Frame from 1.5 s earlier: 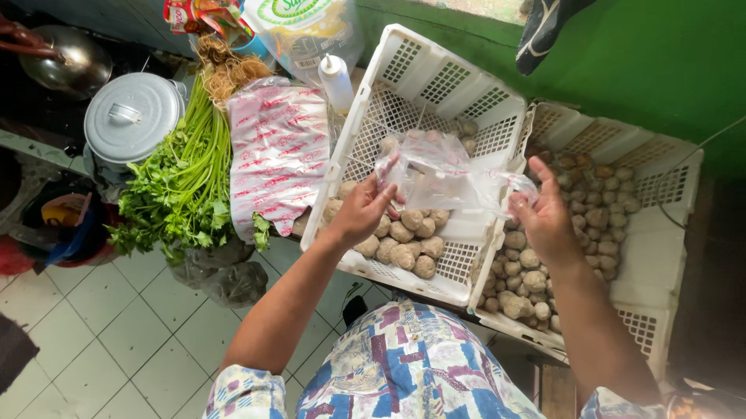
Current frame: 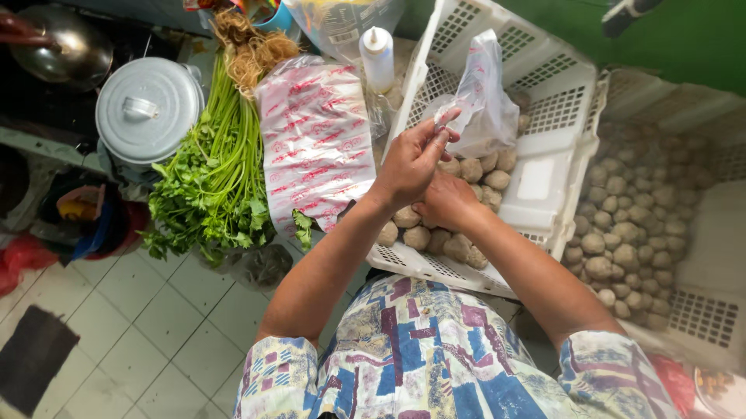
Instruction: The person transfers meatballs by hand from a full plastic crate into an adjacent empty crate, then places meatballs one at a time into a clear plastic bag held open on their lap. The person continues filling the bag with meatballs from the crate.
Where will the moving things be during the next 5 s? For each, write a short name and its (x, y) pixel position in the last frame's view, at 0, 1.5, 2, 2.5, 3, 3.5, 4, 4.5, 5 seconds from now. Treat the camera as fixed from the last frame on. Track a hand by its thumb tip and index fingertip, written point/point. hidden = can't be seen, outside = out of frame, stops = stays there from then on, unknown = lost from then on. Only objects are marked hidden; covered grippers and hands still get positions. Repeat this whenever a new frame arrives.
clear plastic bag: (480, 107) (533, 93) (312, 131) (294, 156) (287, 188) (291, 195) (257, 180) (302, 186) (293, 178)
large meatball: hidden hidden (447, 168) (447, 168) (456, 156) (466, 143) (296, 227) (298, 203) (299, 174)
left hand: (446, 135)/(457, 110) outside/(541, 18) outside (264, 195)/(271, 159) (285, 271)/(292, 253) (269, 283)/(280, 270) (274, 268)/(254, 230) (244, 264)/(240, 221) (258, 259)/(268, 221)
right hand: (418, 206)/(415, 186) (513, 162)/(514, 155) (512, 162)/(512, 153) (456, 171)/(448, 150) (439, 178)/(421, 149) (473, 144)/(455, 124) (298, 217)/(283, 210) (363, 143)/(378, 129) (486, 160)/(482, 146)

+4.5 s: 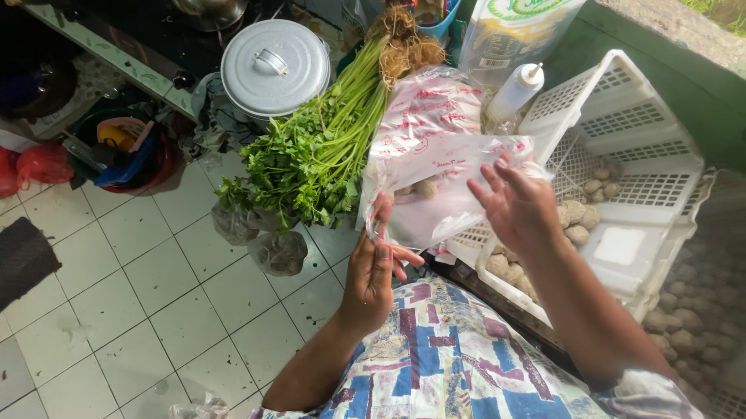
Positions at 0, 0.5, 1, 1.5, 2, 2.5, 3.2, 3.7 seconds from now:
clear plastic bag: (434, 189) (451, 179) (449, 186) (455, 181) (453, 180) (452, 186) stops
large meatball: (435, 203) (456, 177) (459, 182) (455, 178) (461, 181) (466, 184) (460, 190) (464, 186)
large meatball: (542, 208) (542, 208) (491, 219) (556, 223) (427, 182) stops
large meatball: (572, 211) (572, 211) (572, 211) (572, 211) (572, 211) (572, 211) (560, 200) (562, 215)
left hand: (379, 245)/(380, 203) (401, 243)/(409, 211) (400, 249)/(398, 210) (404, 248)/(410, 214) (403, 251)/(411, 222) (394, 240)/(393, 199) (397, 245)/(394, 205) (397, 243)/(399, 204)
right hand: (497, 167)/(498, 159) (604, 219)/(599, 205) (507, 236)/(500, 213) (556, 226)/(537, 208) (416, 188)/(411, 169) (585, 231)/(590, 212) (552, 209)/(550, 184) (550, 216)/(552, 197)

